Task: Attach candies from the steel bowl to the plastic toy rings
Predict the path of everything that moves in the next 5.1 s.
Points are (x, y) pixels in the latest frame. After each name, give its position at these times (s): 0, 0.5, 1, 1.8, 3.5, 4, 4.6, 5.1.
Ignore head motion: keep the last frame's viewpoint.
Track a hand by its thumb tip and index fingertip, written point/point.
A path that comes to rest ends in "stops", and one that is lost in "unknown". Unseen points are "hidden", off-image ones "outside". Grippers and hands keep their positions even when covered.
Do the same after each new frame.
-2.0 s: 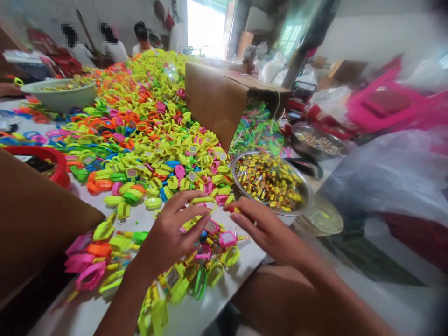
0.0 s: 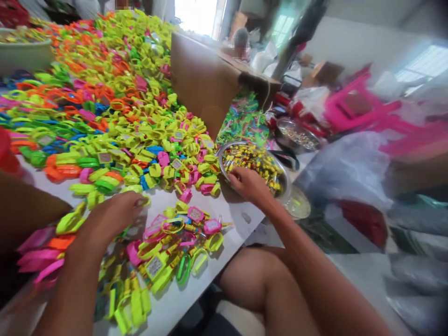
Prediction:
yellow toy ring: (147, 201) (163, 189) (185, 191) (189, 193) (178, 221) (176, 222) (176, 222) hidden
yellow toy ring: hidden hidden hidden (129, 190) (132, 199) (148, 187) (178, 185) (180, 176)
yellow-wrapped candy: hidden hidden (243, 173) (205, 201) hidden hidden hidden hidden
yellow-wrapped candy: hidden hidden hidden hidden hidden hidden (248, 173) (203, 195)
right hand: (231, 177)/(230, 181) (242, 179)/(242, 178) (242, 178)/(243, 181) (199, 209)/(202, 218) (200, 234)/(198, 228) (247, 181)/(246, 180) (245, 176)/(247, 174) (210, 190)/(204, 202)

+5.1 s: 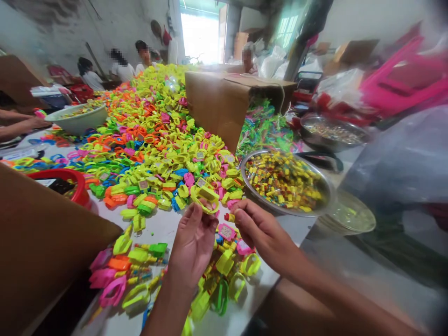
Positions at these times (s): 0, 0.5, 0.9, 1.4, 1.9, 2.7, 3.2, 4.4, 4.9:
yellow toy ring: (205, 199) (212, 202) (215, 205) (220, 232) (218, 253) (220, 260) stops
pink toy ring: hidden hidden hidden (214, 213) (214, 213) (188, 216) (216, 204) (224, 214) (223, 220)
yellow-wrapped candy: (230, 217) (227, 214) (231, 214) (236, 231) hidden hidden hidden hidden hidden
yellow-wrapped candy: hidden hidden hidden hidden hidden hidden (259, 191) (237, 221) (237, 220)
left hand: (199, 204)/(200, 205) (207, 209)/(209, 209) (213, 213)/(211, 210) (207, 216)/(213, 213) (214, 225)/(217, 221) (194, 217)/(188, 227) (212, 218)/(211, 211) (218, 230)/(235, 227) (207, 216)/(213, 216)
right hand: (235, 211)/(232, 222) (229, 215)/(230, 234) (232, 214)/(238, 234) (235, 236)/(233, 240) (231, 253)/(230, 255) (276, 193)/(273, 189) (262, 195)/(261, 196) (237, 226)/(233, 231) (234, 222)/(240, 235)

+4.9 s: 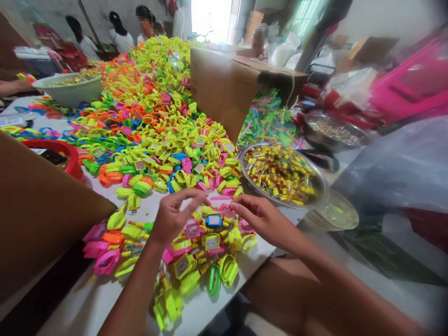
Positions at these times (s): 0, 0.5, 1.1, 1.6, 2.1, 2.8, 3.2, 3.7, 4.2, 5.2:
pink toy ring: (220, 202) (211, 240) (213, 237) stops
yellow toy ring: hidden hidden (206, 194) (211, 208) (225, 213) (234, 211) (228, 211) (233, 198) (227, 197) (233, 204)
yellow-wrapped candy: hidden hidden hidden (275, 173) (253, 214) (259, 220) (250, 222) (260, 206) (247, 196) (246, 207)
left hand: (204, 198)/(210, 199) (192, 205)/(200, 202) (206, 199)/(210, 190) (215, 213)/(214, 201) (217, 222)/(225, 203) (214, 221)/(230, 203) (215, 218)/(230, 209) (231, 211)/(226, 191) (226, 209)/(226, 187) (229, 215)/(233, 190)
right hand: (230, 206)/(233, 219) (220, 237)/(219, 236) (272, 184)/(264, 180) (272, 176)/(273, 176) (230, 220)/(226, 211) (234, 217)/(229, 209) (226, 219)/(225, 211) (238, 200)/(233, 194) (253, 192)/(250, 196) (246, 215)/(240, 205)

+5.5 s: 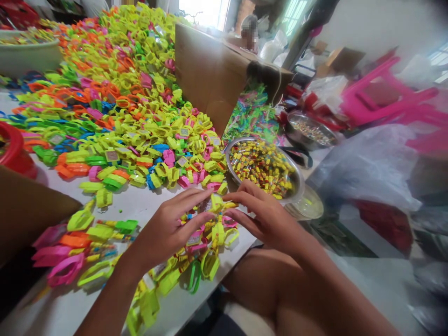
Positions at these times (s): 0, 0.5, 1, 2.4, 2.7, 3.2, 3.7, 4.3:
yellow toy ring: (216, 202) (220, 211) (228, 220) (209, 221) (187, 230) hidden hidden hidden
yellow toy ring: hidden hidden hidden hidden hidden (114, 186) (148, 178) (184, 186)
yellow-wrapped candy: (230, 204) (232, 212) (241, 217) (227, 218) (204, 226) hidden hidden hidden
left hand: (212, 215)/(218, 188) (216, 225)/(222, 201) (219, 233)/(227, 210) (198, 218)/(203, 208) (108, 193)/(104, 195) (127, 188)/(116, 184) (162, 186)/(150, 173) (195, 198)/(176, 181)
right hand: (228, 215)/(222, 202) (229, 218)/(219, 207) (241, 223)/(231, 214) (219, 224)/(215, 228) (199, 231)/(201, 232) (177, 250)/(173, 245) (254, 180)/(257, 182) (259, 178)/(262, 178)

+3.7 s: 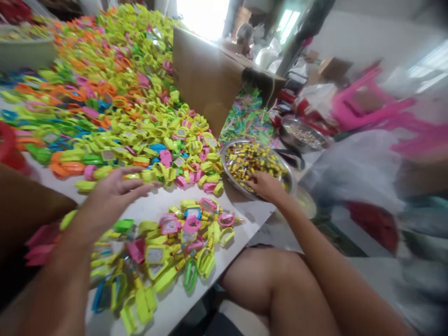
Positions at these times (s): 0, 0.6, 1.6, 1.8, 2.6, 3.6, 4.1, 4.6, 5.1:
yellow toy ring: (146, 176) (182, 184) (190, 187) (193, 188) (207, 187) hidden hidden hidden hidden
green and yellow toy ring: hidden (108, 180) (108, 180) (108, 180) (108, 180) (123, 190) (135, 201) (164, 193) (186, 193)
yellow-wrapped candy: hidden (258, 178) (205, 202) (208, 202) (222, 196) hidden hidden hidden hidden
left hand: (160, 185)/(148, 172) (192, 195)/(173, 179) (197, 207)/(211, 178) (196, 206)/(213, 180) (150, 185)/(158, 176) (124, 197)/(123, 184) (143, 205)/(136, 204) (170, 207)/(154, 205) (190, 208)/(174, 219)
right hand: (250, 180)/(253, 183) (254, 178)/(258, 178) (203, 215)/(198, 206) (205, 214)/(205, 215) (215, 204)/(216, 202) (215, 188)/(213, 189) (248, 187)/(248, 183) (247, 182)/(248, 182) (244, 177)/(246, 182)

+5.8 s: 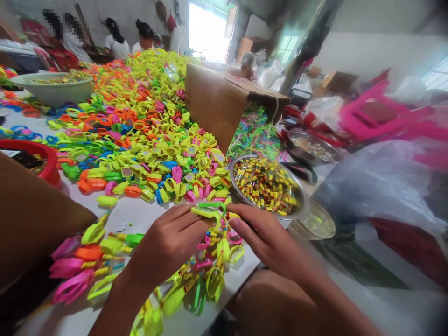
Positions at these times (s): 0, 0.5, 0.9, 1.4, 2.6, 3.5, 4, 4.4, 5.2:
green and yellow toy ring: (209, 211) (210, 212) (212, 212) (204, 215) (209, 236) (212, 242) (218, 229) (217, 230) (199, 204)
yellow-wrapped candy: (232, 216) (231, 215) (232, 214) (226, 211) (218, 231) hidden hidden hidden hidden
yellow-wrapped candy: hidden hidden hidden hidden hidden hidden hidden (261, 183) (216, 214)
left hand: (207, 229)/(213, 233) (210, 231)/(215, 233) (212, 230)/(213, 234) (199, 228)/(197, 233) (218, 242)/(213, 257) (218, 249)/(211, 266) (215, 233)/(212, 242) (212, 229)/(219, 225) (204, 222)/(208, 219)
right hand: (228, 221)/(220, 219) (226, 218)/(221, 221) (226, 219)/(220, 220) (223, 213)/(221, 219) (216, 234)/(217, 233) (217, 245)/(218, 242) (257, 190)/(262, 193) (256, 187)/(258, 188) (213, 225)/(207, 221)

